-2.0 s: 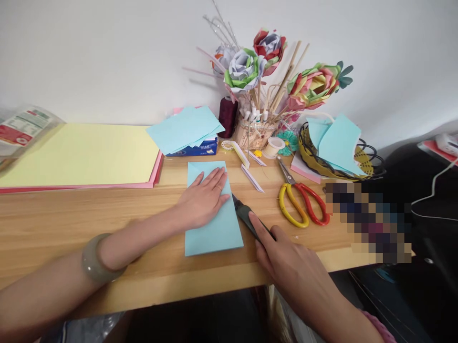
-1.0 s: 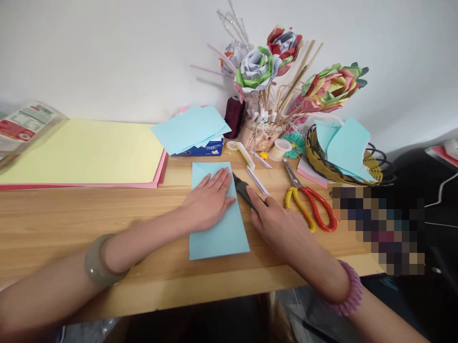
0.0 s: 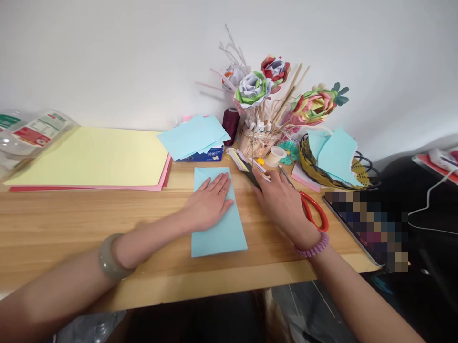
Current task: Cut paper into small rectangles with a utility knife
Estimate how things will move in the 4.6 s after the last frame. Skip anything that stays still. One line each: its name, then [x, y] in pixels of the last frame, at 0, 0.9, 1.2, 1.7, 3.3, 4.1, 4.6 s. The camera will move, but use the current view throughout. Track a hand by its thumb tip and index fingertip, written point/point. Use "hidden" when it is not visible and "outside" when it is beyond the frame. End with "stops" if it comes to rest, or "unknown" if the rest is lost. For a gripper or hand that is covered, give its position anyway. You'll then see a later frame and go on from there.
light blue paper sheet: [218, 213] [211, 227] [212, 239] [214, 232] hidden [120, 172] [120, 172]
light blue paper sheet: hidden hidden hidden hidden [220, 239] [218, 221] [213, 221]
left hand: [232, 199]/[230, 180] [192, 213]/[210, 211] [180, 255]/[208, 250] [195, 231]/[200, 213] unknown
right hand: [258, 186]/[254, 171] [242, 259]/[230, 259] [240, 255]/[239, 269] [234, 222]/[235, 237] [252, 271]/[240, 277] [235, 209]/[235, 193] [227, 207]/[220, 201]

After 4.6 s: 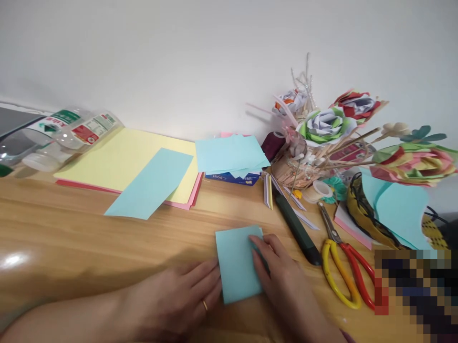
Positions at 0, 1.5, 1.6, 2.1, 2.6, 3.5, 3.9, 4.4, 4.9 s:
left hand: [211, 306]/[224, 282] [214, 275]/[219, 258] [214, 275]/[216, 259] [215, 274]/[221, 257] [214, 278]/[221, 256] [213, 276]/[218, 259] [214, 279]/[210, 265] [206, 253]/[222, 254] [221, 250]/[216, 255]
right hand: [259, 251]/[249, 239] [257, 254]/[250, 241] [257, 254]/[251, 241] [265, 257]/[255, 240] [265, 253]/[257, 237] [264, 256]/[258, 238] [265, 257]/[258, 238] [276, 276]/[260, 255] [247, 264]/[255, 267]

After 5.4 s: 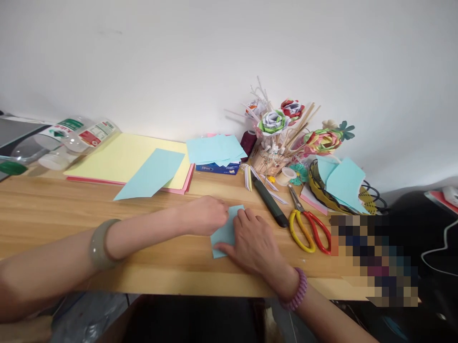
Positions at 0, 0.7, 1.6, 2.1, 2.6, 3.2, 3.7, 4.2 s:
dark green utility knife: [269, 201] [269, 201] [269, 201] [267, 195] [268, 194] [264, 280] [258, 276] [254, 275]
light blue paper sheet: [227, 232] [233, 232] [231, 233] [228, 223] [217, 224] stops
left hand: [219, 222]/[216, 224] [219, 260]/[220, 222] [224, 251]/[219, 224] [229, 253]/[238, 232] [219, 256]/[228, 226] [224, 240]/[226, 231] [226, 243]/[226, 232] [227, 238]/[240, 217]
right hand: [214, 245]/[236, 228] [255, 239]/[260, 231] [267, 278]/[257, 250] [266, 204]/[272, 190] [272, 203]/[272, 192] [282, 304]/[265, 270] [276, 294]/[261, 266] [266, 296]/[255, 263]

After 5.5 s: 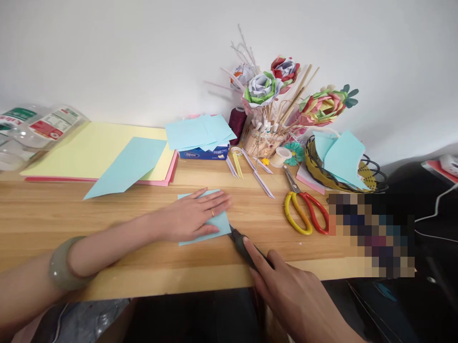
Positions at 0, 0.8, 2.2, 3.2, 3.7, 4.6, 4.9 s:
dark green utility knife: [245, 251] [242, 233] [269, 199] [261, 182] [272, 201] stops
light blue paper sheet: [128, 168] [128, 168] [128, 168] [145, 174] [210, 241] [203, 244] [204, 245]
light blue paper sheet: [204, 217] [203, 217] [208, 210] [226, 178] stops
left hand: [220, 230]/[232, 206] [220, 227]/[220, 190] [193, 243]/[214, 233] [112, 209]/[129, 198] [203, 300]/[213, 262] [185, 262]/[197, 234] [190, 264]/[199, 231]
right hand: [259, 266]/[248, 240] [250, 244]/[242, 222] [268, 207]/[266, 187] [249, 207]/[247, 185] [229, 270]/[216, 265] [220, 236]/[213, 221] [220, 239]/[205, 224]

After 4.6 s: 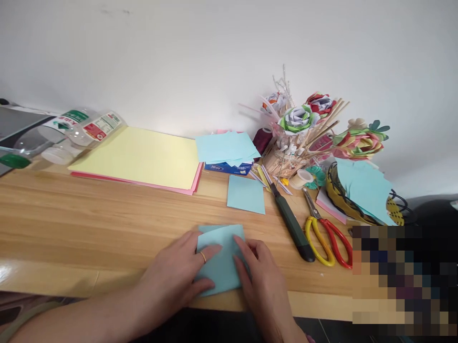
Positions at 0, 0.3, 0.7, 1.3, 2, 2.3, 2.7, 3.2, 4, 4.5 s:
left hand: [203, 276]/[217, 249] [207, 279]/[220, 247] [200, 271]/[210, 256] [175, 259]/[202, 245] [183, 263]/[202, 247] [192, 262]/[205, 243] [193, 262]/[205, 244] [193, 266]/[206, 244] [188, 263]/[203, 247] [188, 261]/[205, 247]
right hand: [241, 255]/[234, 238] [242, 259]/[228, 240] [250, 263]/[230, 242] [249, 266]/[219, 242] [250, 268]/[220, 239] [250, 271]/[221, 241] [248, 268]/[220, 242] [249, 270]/[223, 244] [240, 257]/[235, 240] [241, 257]/[235, 238]

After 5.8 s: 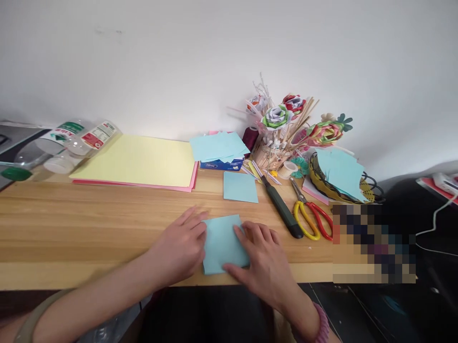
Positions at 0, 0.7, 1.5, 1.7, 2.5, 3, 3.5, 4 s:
dark green utility knife: [282, 209] [282, 209] [276, 199] [275, 195] [246, 289] [243, 285] [239, 280] [236, 275]
light blue paper sheet: [224, 245] [225, 245] [220, 235] [201, 224] [201, 227] [200, 227] [196, 226] [196, 226]
left hand: [207, 243]/[205, 240] [213, 276]/[206, 236] [217, 263]/[230, 241] [215, 250]/[214, 219] [205, 252]/[215, 229] [207, 247]/[219, 232] [216, 232]/[224, 212] [216, 236]/[223, 212]
right hand: [225, 263]/[233, 228] [245, 261]/[242, 230] [275, 206]/[281, 197] [271, 204]/[277, 195] [266, 322]/[246, 286] [259, 315]/[246, 280] [256, 306]/[242, 276] [251, 298]/[241, 270]

